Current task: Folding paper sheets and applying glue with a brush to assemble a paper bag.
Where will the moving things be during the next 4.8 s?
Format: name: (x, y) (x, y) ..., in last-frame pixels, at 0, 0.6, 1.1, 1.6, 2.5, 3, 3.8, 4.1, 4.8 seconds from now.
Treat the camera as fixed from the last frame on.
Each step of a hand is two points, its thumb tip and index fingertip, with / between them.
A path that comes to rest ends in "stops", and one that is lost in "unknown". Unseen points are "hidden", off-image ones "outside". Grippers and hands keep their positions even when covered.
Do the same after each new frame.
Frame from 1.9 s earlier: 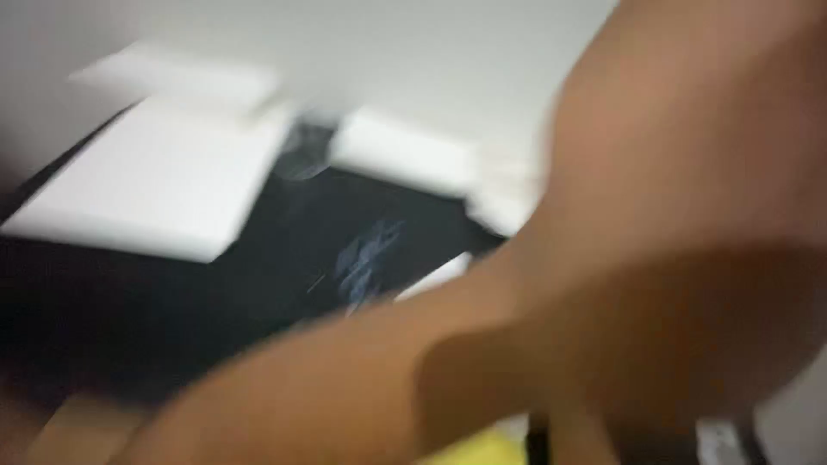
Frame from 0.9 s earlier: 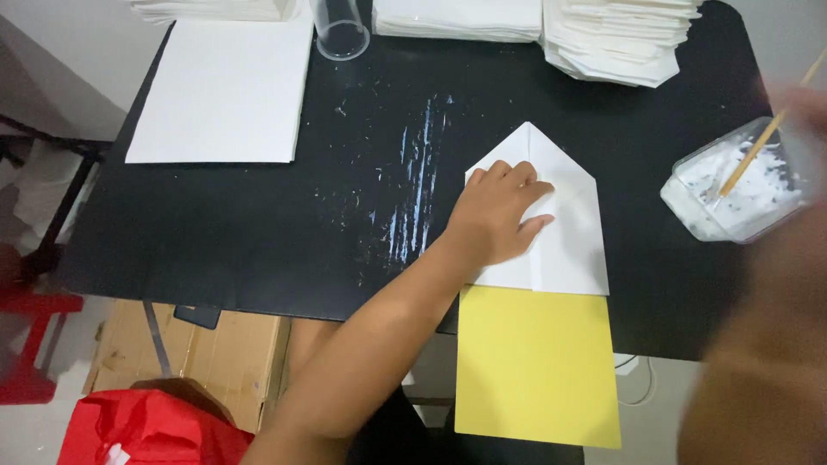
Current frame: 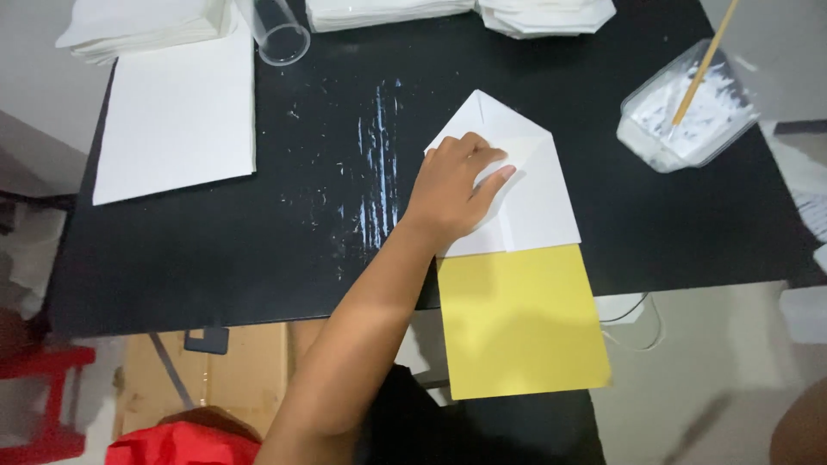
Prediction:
white paper bag with yellow card insert: (507, 200) (517, 199) (466, 181) (473, 170) (481, 191) (488, 195) (469, 194) (460, 193) (425, 195)
left hand: (507, 167)/(501, 156) (508, 185)/(500, 154) (496, 203)/(500, 180) (488, 179)/(485, 179) (491, 233)/(490, 198) (462, 197)/(459, 194) (474, 200)/(465, 189) (480, 195)/(486, 168) (467, 168)/(466, 151)

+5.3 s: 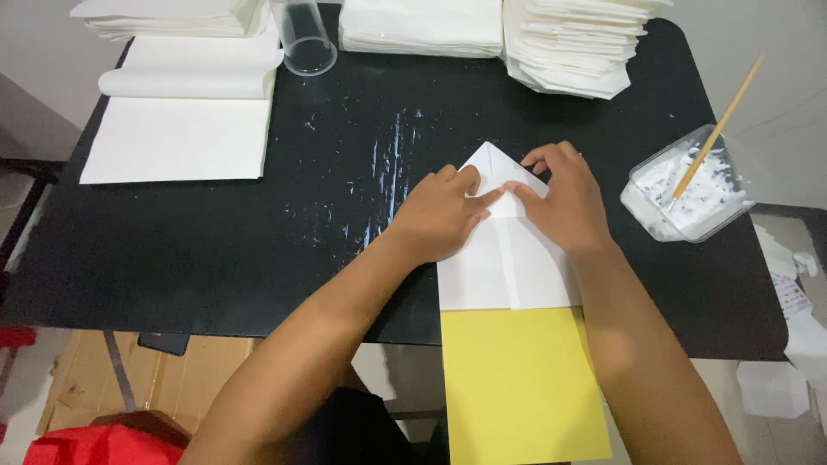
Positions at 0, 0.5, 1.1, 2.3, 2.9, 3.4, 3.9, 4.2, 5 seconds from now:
left hand: (484, 209)/(494, 198) (472, 201)/(467, 170) (498, 183)/(478, 157) (471, 187)/(476, 163) (493, 187)/(506, 171) (491, 187)/(500, 176) (489, 226)/(490, 201) (488, 224)/(487, 202) (471, 228)/(473, 200)
right hand: (513, 187)/(523, 169) (506, 198)/(524, 163) (505, 206)/(536, 147) (504, 211)/(523, 156) (505, 207)/(506, 171) (507, 206)/(507, 174) (502, 209)/(501, 195) (509, 210)/(509, 186) (549, 169)/(548, 150)

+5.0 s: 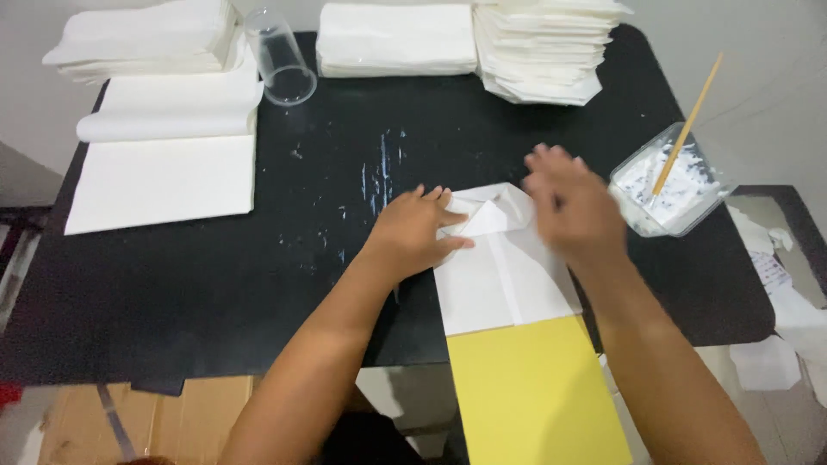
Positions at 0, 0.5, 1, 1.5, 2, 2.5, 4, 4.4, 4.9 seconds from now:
white paper bag with yellow card insert: (505, 274) (501, 259) (504, 259) (503, 259) (504, 258) (505, 254) (503, 249) (504, 248) (505, 241)
wooden glue brush: (687, 125) (686, 129) outside outside (826, 162) (661, 123) (623, 154) (627, 157) (632, 155)
left hand: (467, 243)/(466, 215) (459, 231)/(471, 206) (460, 234)/(471, 210) (462, 235)/(470, 212) (477, 238)/(483, 194) (511, 262)/(513, 221) (538, 306)/(519, 260) (539, 309)/(524, 267) (463, 230)/(476, 209)
right hand: (537, 180)/(533, 161) (673, 114)/(696, 125) (825, 94)/outside outside outside (704, 94)/(717, 87) (610, 148)/(619, 139) (616, 148)/(623, 141) (639, 136)/(644, 132)

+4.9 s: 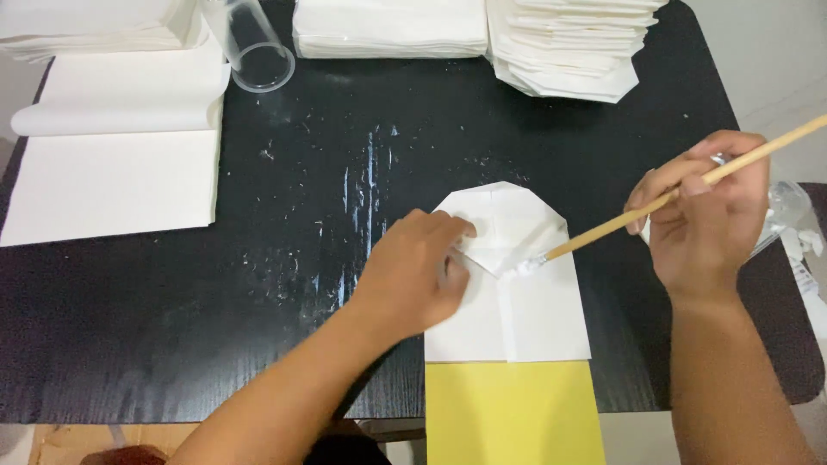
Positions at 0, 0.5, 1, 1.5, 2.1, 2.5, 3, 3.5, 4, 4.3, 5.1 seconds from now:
wooden glue brush: (678, 194) (673, 176) (661, 167) (694, 166) (724, 173) (799, 165) (782, 125) (797, 130) stops
left hand: (453, 267)/(470, 241) (434, 245)/(472, 241) (449, 262)/(491, 254) (454, 265)/(495, 256) (450, 266)/(492, 254) (477, 283)/(490, 242) (481, 269)/(495, 238) (483, 251)/(488, 217) (479, 243)/(495, 221) (485, 259)/(490, 230) (494, 287)/(485, 236)
right hand: (689, 168)/(695, 161) (646, 172)/(656, 164) (646, 163)/(658, 148) (682, 158)/(701, 142) (766, 142)/(789, 124) outside (767, 136)/(783, 153) (573, 235)/(606, 143) (534, 256)/(525, 193) (521, 253)/(509, 236) (529, 264)/(521, 251)

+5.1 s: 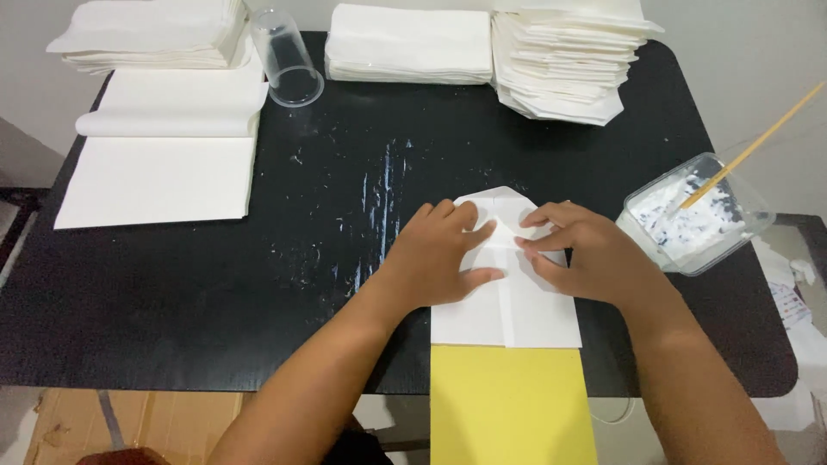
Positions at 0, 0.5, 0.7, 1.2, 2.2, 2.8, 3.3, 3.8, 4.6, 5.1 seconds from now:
wooden glue brush: (751, 147) (751, 147) (751, 147) (751, 147) (751, 147) outside outside outside (609, 156) (602, 162)
left hand: (497, 275)/(490, 232) (481, 272)/(477, 238) (465, 270)/(456, 261) (475, 262)/(469, 244) (478, 260)/(459, 253) (476, 265)/(456, 264) (474, 266)/(458, 258) (484, 273)/(482, 234) (532, 283)/(508, 214) (529, 281)/(506, 216)
right hand: (528, 257)/(521, 245) (515, 261)/(507, 239) (524, 255)/(518, 245) (518, 247)/(502, 223) (770, 140)/(801, 160) outside outside outside (587, 153)/(611, 144) (548, 172)/(563, 158)

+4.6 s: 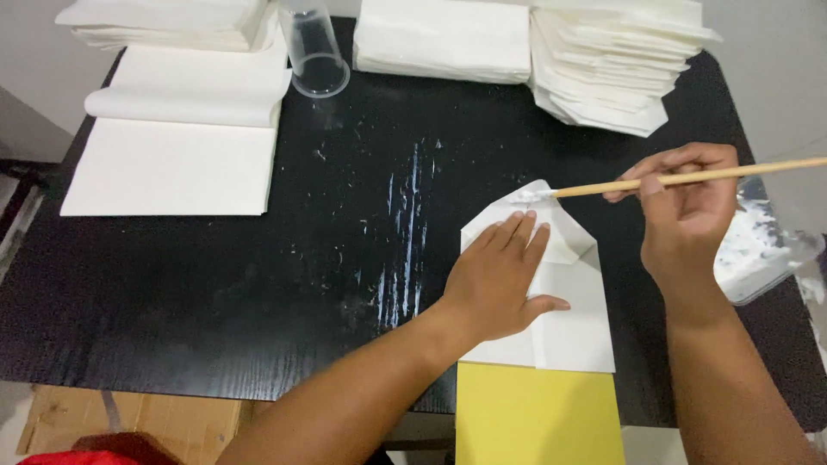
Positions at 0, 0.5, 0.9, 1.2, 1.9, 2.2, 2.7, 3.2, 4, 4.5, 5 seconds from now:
wooden glue brush: (678, 180) (668, 185) (673, 185) (679, 187) (679, 168) (681, 175) (690, 183) (687, 190) (688, 199) (693, 204) (701, 208)
right hand: (645, 173)/(675, 165) (599, 189)/(618, 175) (629, 178)/(653, 173) (607, 183)/(630, 175) (633, 160)/(656, 164) (639, 165)/(665, 167) (621, 176)/(644, 168) (626, 181)/(650, 177) (627, 190)/(638, 189) (642, 189)/(656, 194) (638, 195)/(648, 197)

